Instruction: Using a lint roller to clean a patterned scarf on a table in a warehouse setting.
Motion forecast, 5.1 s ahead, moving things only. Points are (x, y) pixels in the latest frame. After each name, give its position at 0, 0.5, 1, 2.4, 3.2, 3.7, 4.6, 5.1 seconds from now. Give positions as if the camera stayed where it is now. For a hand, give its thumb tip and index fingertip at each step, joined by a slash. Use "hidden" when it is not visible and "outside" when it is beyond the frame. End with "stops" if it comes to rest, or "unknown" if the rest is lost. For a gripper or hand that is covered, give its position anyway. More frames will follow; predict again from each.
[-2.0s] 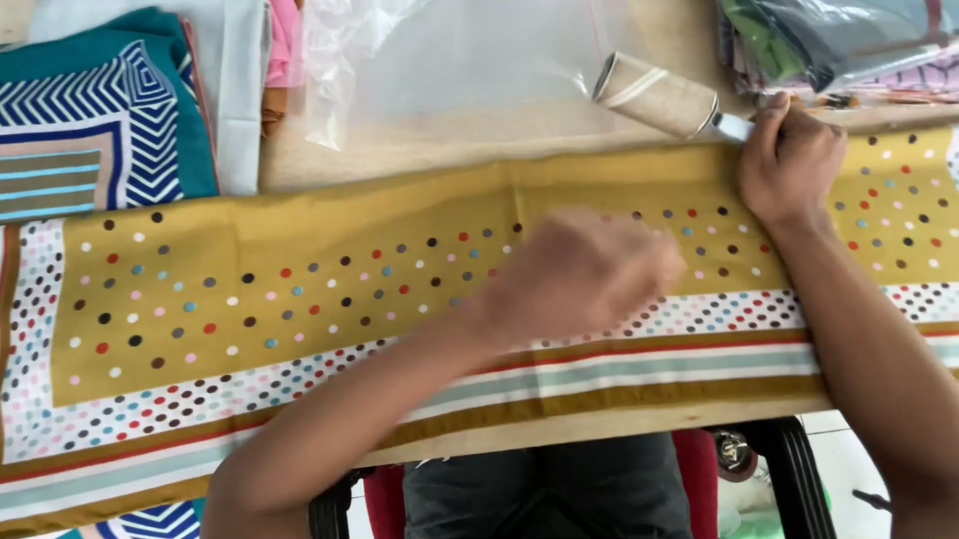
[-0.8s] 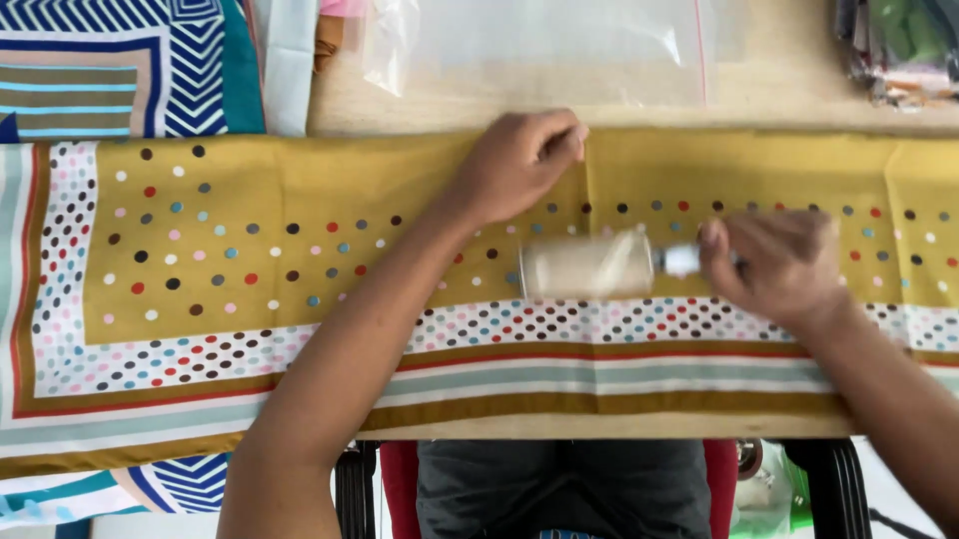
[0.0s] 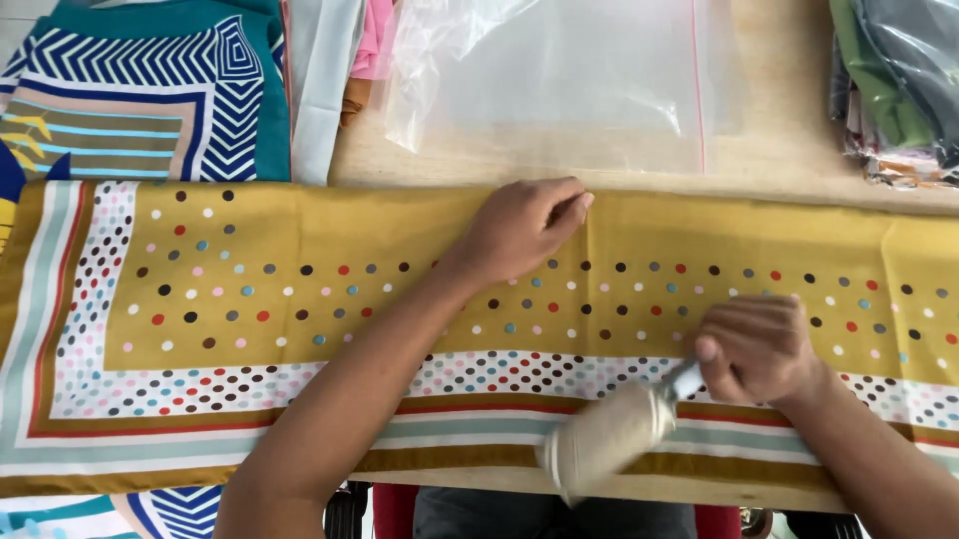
lint roller: (626, 422) (613, 315) (600, 431) (603, 364) (605, 400) (615, 428) (621, 420) (619, 378)
left hand: (586, 204)/(570, 230) (597, 225)/(566, 243) (592, 216)/(557, 240) stops
right hand: (708, 349)/(710, 363) (704, 292)/(725, 334) (673, 368)/(681, 374) (699, 330)/(715, 353) (675, 338)/(701, 358) (685, 345)/(702, 365) (683, 328)/(715, 361) (711, 309)/(715, 349)

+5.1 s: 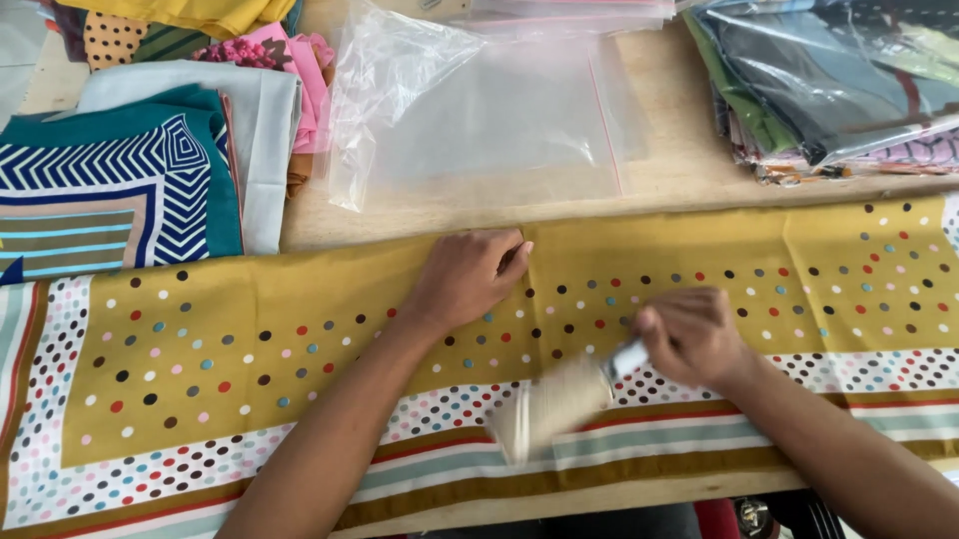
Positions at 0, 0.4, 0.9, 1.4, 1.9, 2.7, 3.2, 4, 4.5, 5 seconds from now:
lint roller: (574, 395) (569, 382) (557, 362) (596, 448) (567, 339) (569, 369) (566, 371) (570, 378) stops
right hand: (642, 318)/(656, 354) (641, 314)/(657, 352) (635, 317)/(655, 344) (634, 354)/(647, 371) (637, 299)/(653, 335) (624, 310)/(635, 342) (611, 310)/(627, 335) (626, 325)/(640, 343) (629, 320)/(633, 331) (637, 325)/(637, 335)

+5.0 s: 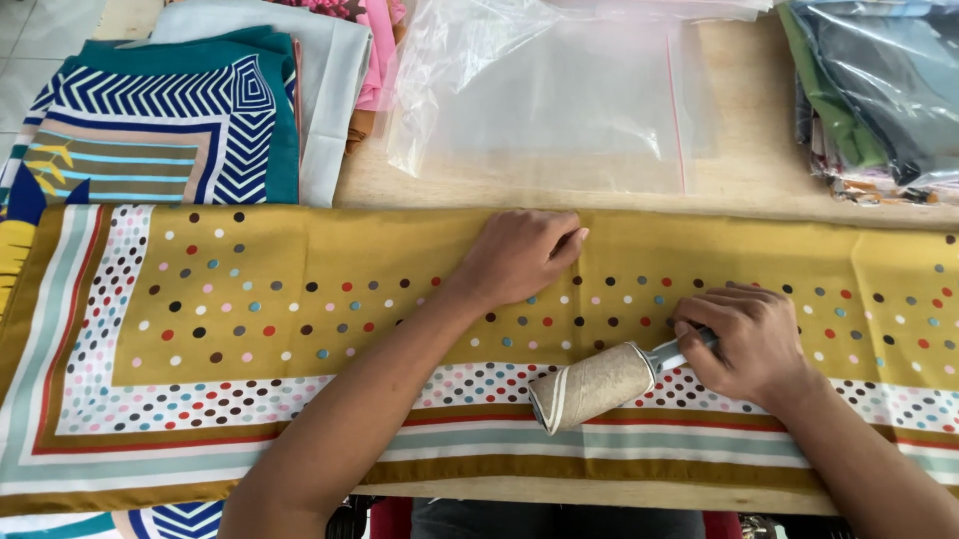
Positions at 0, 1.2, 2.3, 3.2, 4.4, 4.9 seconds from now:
lint roller: (613, 376) (597, 348) (604, 342) (617, 439) (600, 361) (610, 418)
right hand: (690, 328)/(685, 338) (684, 317)/(701, 349) (683, 312)/(698, 343) (683, 345)/(697, 370) (682, 320)/(704, 352) (673, 348)/(687, 370)

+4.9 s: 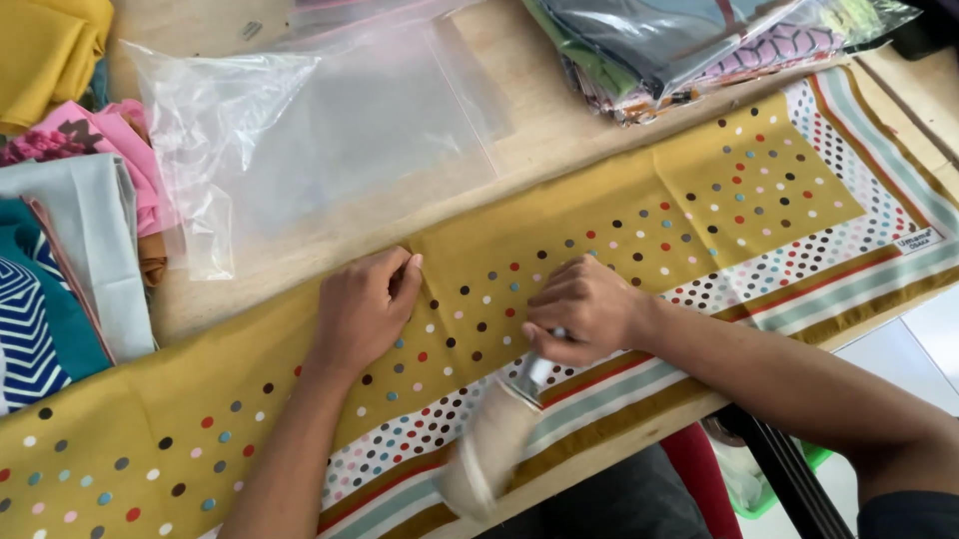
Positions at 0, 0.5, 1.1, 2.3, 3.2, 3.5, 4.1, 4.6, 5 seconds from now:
lint roller: (502, 424) (492, 406) (501, 423) (516, 412) (485, 354) (508, 387) (527, 428) (481, 342) (471, 369)
right hand: (526, 333)/(555, 341) (533, 315)/(564, 326) (522, 331)/(562, 337) (532, 310)/(560, 329) (529, 288)/(571, 315) (533, 296)/(565, 319) (537, 323)/(562, 334) (531, 285)/(572, 306) (524, 300)/(561, 317)

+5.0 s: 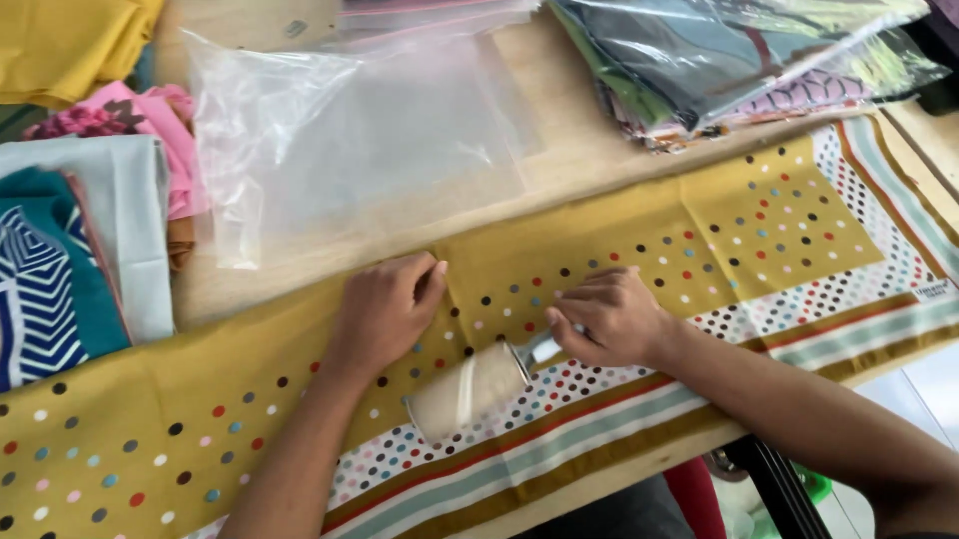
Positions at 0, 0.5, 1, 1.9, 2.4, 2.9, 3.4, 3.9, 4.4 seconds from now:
lint roller: (489, 380) (541, 464) (501, 382) (523, 438) (493, 381) (524, 446) (503, 396) (499, 400) (496, 343)
right hand: (549, 317)/(582, 337) (560, 350)/(583, 363) (557, 306)/(582, 333) (551, 335)/(582, 350) (558, 309)/(577, 334) (551, 345)/(581, 360) (557, 313)/(584, 333) (547, 324)/(574, 343) (561, 284)/(591, 312)

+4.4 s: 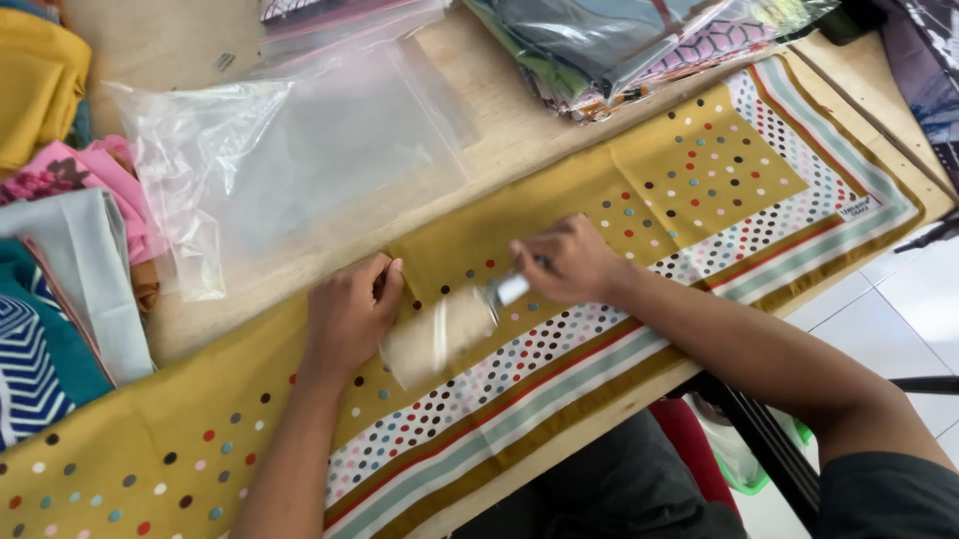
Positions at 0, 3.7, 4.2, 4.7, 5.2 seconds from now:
lint roller: (458, 325) (766, 137) (797, 120) (796, 119) (772, 149)
right hand: (508, 259)/(542, 280) (806, 171)/(826, 179) (833, 162)/(854, 218) (828, 159)/(850, 215) (875, 160)/(865, 234)

